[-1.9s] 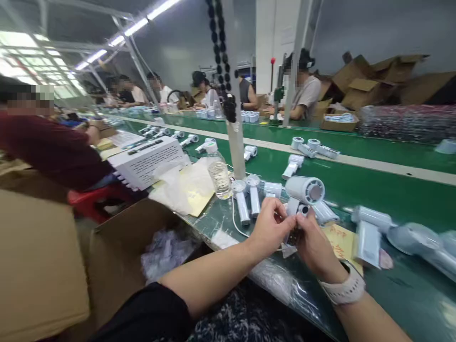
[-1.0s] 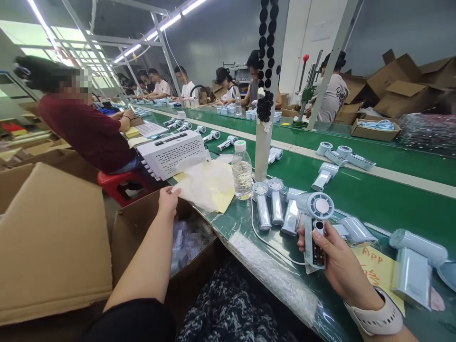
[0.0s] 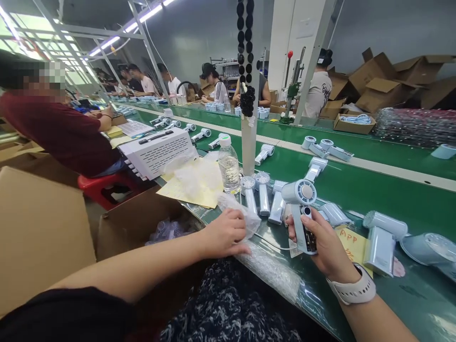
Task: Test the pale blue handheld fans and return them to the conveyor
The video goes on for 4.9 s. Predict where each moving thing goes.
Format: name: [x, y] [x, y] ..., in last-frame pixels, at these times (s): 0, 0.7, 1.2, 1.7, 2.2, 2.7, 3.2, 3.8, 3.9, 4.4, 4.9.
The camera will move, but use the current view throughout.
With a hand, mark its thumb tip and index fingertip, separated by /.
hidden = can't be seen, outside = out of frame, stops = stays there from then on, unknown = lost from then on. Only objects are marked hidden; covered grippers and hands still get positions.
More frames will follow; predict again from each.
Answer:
pale blue handheld fan: [301, 209] [286, 217] [262, 228] [259, 240] [272, 239] [265, 251] [248, 262] [159, 239] [159, 239] hidden hidden
translucent plastic bag: [239, 213] [237, 215] [234, 221] [235, 202] [248, 195] [224, 231] [250, 271] [159, 239] [159, 239] hidden hidden
pale blue handheld fan: [278, 201] [278, 201] [278, 201] [278, 201] [278, 201] [278, 201] [278, 201] [278, 201] [278, 201] [278, 201] [289, 190]
left hand: [251, 245]/[238, 245] [243, 226]/[245, 222] [250, 217]/[240, 208] [254, 234]/[263, 237] [256, 239]/[261, 245] [270, 260]/[272, 249] [234, 246]/[220, 226] [151, 192]/[145, 190] [156, 189]/[154, 191] [218, 199]/[217, 202] [289, 204]/[290, 199]
right hand: [298, 214]/[295, 215] [283, 227]/[282, 215] [269, 239]/[261, 230] [265, 250]/[258, 237] [276, 230]/[272, 243] [269, 280]/[255, 251] [272, 291]/[262, 265] [293, 243]/[282, 230] [287, 243]/[278, 232] [275, 241]/[268, 235] [260, 260]/[253, 256]

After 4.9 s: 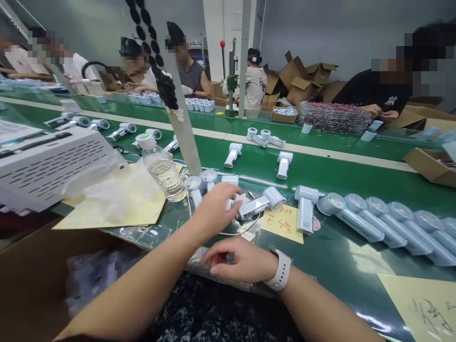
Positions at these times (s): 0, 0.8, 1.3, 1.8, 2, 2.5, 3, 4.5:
pale blue handheld fan: [229, 190] [246, 182] [233, 169] [221, 168] [219, 169] [224, 169] [243, 169] [246, 174]
pale blue handheld fan: [284, 163] [258, 167] [242, 165] [232, 162] [231, 160] [234, 161] [280, 173] [276, 178]
white charging cable: [239, 233] [239, 233] [238, 235] [229, 243] [230, 241] [237, 238] [237, 227] [237, 227]
left hand: [234, 203]/[236, 197] [244, 165]/[250, 177] [216, 157]/[239, 169] [200, 153]/[227, 171] [196, 154]/[227, 172] [209, 155]/[232, 166] [243, 166]/[249, 170] [255, 179]/[251, 172]
right hand: [208, 274]/[200, 274] [265, 175]/[258, 175] [252, 196]/[255, 197] [237, 199]/[242, 212] [238, 199]/[242, 214] [253, 193]/[252, 206] [271, 182]/[273, 177] [272, 183]/[269, 186]

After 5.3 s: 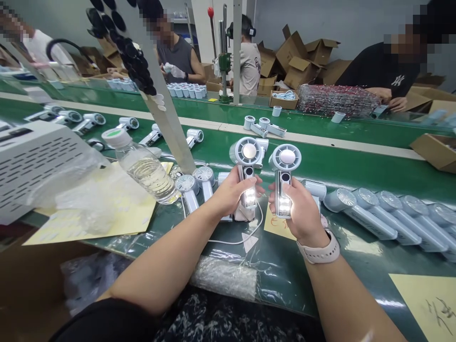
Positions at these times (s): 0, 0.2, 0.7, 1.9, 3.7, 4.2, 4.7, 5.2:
pale blue handheld fan: [247, 171] [246, 174] [254, 174] [262, 179] [242, 203] [222, 183] [291, 184] outside
pale blue handheld fan: [284, 177] [283, 177] [284, 181] [296, 183] [300, 199] [332, 191] [272, 194] outside
pale blue handheld fan: hidden hidden hidden hidden hidden hidden [242, 174] [238, 185]
left hand: [260, 179]/[251, 173] [259, 172]/[248, 172] [252, 175]/[250, 170] [254, 183]/[253, 174] [256, 198]/[261, 181] [243, 195]/[256, 166] unknown
right hand: [279, 182]/[277, 185] [288, 175]/[278, 183] [294, 174]/[282, 178] [302, 174]/[297, 161] [296, 210]/[304, 185] [303, 197]/[301, 167] [273, 224]/[302, 165] outside

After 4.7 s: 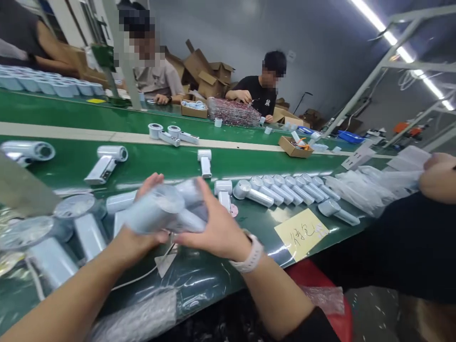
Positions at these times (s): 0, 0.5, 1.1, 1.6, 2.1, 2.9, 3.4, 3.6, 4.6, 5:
pale blue handheld fan: [182, 198] [328, 213] [325, 212] hidden hidden hidden hidden hidden hidden hidden
pale blue handheld fan: [167, 213] [320, 217] [320, 219] hidden hidden hidden hidden hidden hidden hidden
pale blue handheld fan: [123, 202] [138, 214] [125, 195] [88, 212] [63, 212] [21, 222] [17, 225] [5, 225] [105, 201] [103, 201]
pale blue handheld fan: [205, 161] [205, 161] [205, 161] [153, 191] [136, 191] [117, 191] [113, 193] [109, 191] [187, 186] [184, 188]
white charging cable: [146, 274] [146, 274] [146, 274] [146, 274] [148, 287] [108, 330] [108, 326] [109, 324] [133, 293] [133, 293]
right hand: [172, 243]/[199, 176] [321, 222]/[328, 208] [221, 173]/[221, 170] [159, 210]/[143, 201] [169, 220]/[170, 221] [113, 251]/[133, 261] [126, 240]/[137, 257] [128, 234]/[145, 252] [170, 202]/[176, 195] [165, 206]/[171, 200]

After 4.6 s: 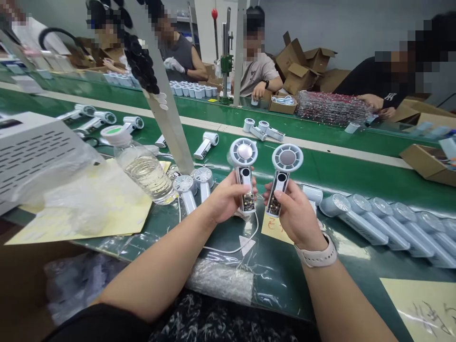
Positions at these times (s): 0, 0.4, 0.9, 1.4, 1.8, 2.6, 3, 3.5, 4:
pale blue handheld fan: [244, 173] [247, 173] [245, 172] [246, 174] [247, 175] [252, 180] [253, 184] [254, 180] [259, 181]
pale blue handheld fan: [283, 177] [281, 178] [281, 179] [280, 183] [278, 183] [283, 188] [288, 192] [291, 189] [292, 190]
left hand: [253, 182]/[252, 173] [258, 193]/[254, 177] [257, 193]/[253, 175] [258, 187]/[251, 181] [258, 186]/[254, 184] [245, 176]/[243, 175] [258, 192]/[260, 185] [254, 181]/[259, 172] [255, 186]/[250, 179]
right hand: [274, 188]/[275, 183] [272, 191]/[272, 186] [271, 195]/[270, 188] [274, 193]/[271, 190] [272, 191]/[269, 188] [290, 182]/[275, 181] [294, 184]/[279, 187] [300, 184]/[288, 182] [295, 182]/[288, 173]

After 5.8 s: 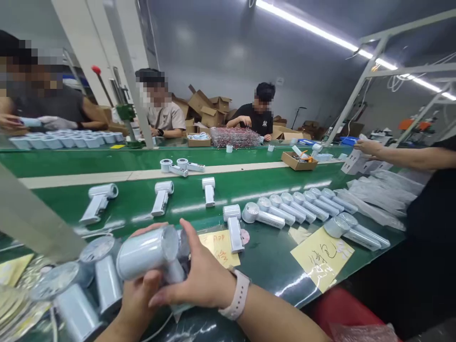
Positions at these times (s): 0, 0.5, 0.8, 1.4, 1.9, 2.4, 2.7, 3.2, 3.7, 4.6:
pale blue handheld fan: [175, 247] [326, 245] [325, 235] hidden hidden [319, 242] [319, 242] hidden hidden hidden
pale blue handheld fan: [157, 258] [312, 251] [317, 239] hidden hidden [318, 245] [318, 245] hidden hidden hidden
pale blue handheld fan: [209, 190] [209, 190] [209, 190] [193, 203] [177, 216] [161, 237] [145, 237] [124, 241] [131, 242] [125, 247]
pale blue handheld fan: [162, 197] [162, 197] [162, 197] [162, 197] [177, 210] [167, 238] [155, 229] [143, 229] [145, 230] [136, 229]
white charging cable: [160, 328] [160, 328] [160, 328] [160, 328] [160, 328] [164, 334] [163, 334] outside outside outside
right hand: [144, 321]/[176, 221] [319, 256]/[316, 228] [324, 232]/[323, 219] unknown

